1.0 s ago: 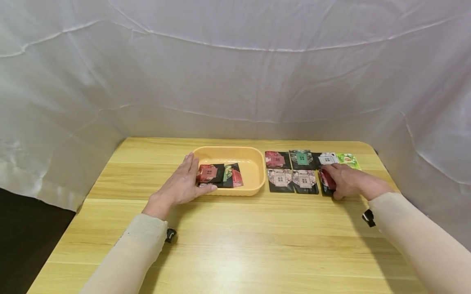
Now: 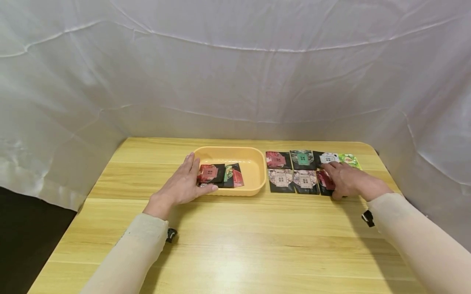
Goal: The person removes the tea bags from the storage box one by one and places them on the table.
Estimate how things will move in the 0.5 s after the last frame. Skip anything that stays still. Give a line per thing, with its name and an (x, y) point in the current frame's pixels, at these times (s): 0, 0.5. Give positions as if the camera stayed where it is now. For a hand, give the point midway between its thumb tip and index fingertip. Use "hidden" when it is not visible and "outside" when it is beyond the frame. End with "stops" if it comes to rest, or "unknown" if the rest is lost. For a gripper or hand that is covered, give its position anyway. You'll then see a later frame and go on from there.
right hand: (329, 179) (284, 152)

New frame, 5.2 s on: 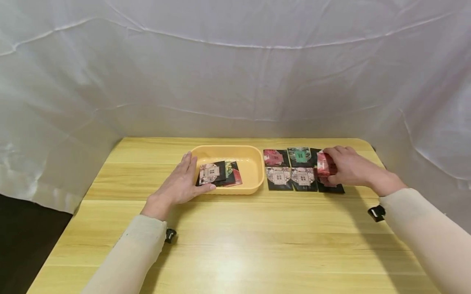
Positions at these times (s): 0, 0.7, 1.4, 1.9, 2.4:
red and black tea bag: (326, 165) (351, 176) (350, 179) (345, 179) hidden
right hand: (326, 165) (353, 175) (354, 178) (344, 174) (307, 156)

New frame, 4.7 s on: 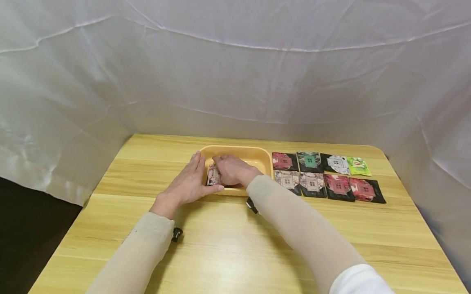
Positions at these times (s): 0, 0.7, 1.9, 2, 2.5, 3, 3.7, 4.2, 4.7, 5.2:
pale pink and black tea bag: (214, 175) (223, 168) (297, 184) (298, 193) (289, 213) (288, 214) (289, 214) (285, 220) stops
right hand: (217, 170) (226, 164) (296, 178) (297, 185) (289, 206) (288, 209) (288, 206) (282, 173) (254, 160) (239, 165)

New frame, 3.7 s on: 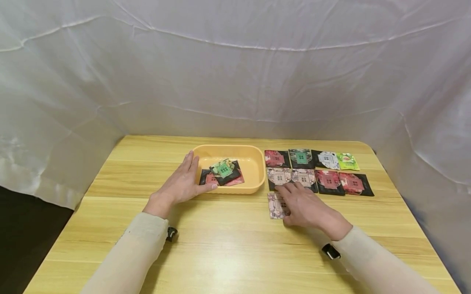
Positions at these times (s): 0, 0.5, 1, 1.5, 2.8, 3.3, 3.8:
right hand: (281, 203) (274, 169) (246, 157) (232, 163) (219, 171) (220, 172) (224, 167)

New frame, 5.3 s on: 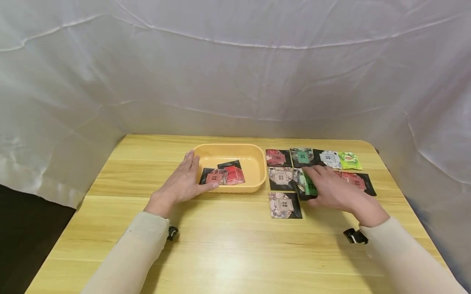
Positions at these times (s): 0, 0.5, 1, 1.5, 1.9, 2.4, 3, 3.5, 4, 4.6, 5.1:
green and black tea bag: (306, 184) (314, 204) (311, 205) (311, 207) (311, 207) (311, 212) (311, 212) hidden hidden hidden hidden
right hand: (305, 184) (314, 204) (310, 206) (309, 206) (309, 205) (296, 187) (255, 164) (235, 166) (228, 171) (231, 171) (236, 170)

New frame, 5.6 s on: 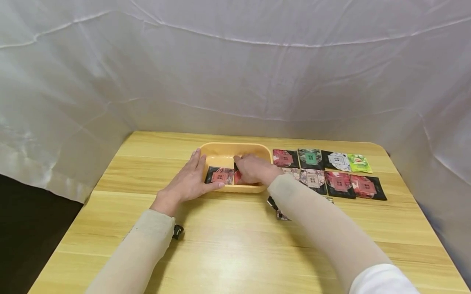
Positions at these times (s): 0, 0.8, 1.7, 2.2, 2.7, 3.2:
right hand: (236, 170) (243, 173) (246, 167) (243, 168) (241, 167) (244, 165)

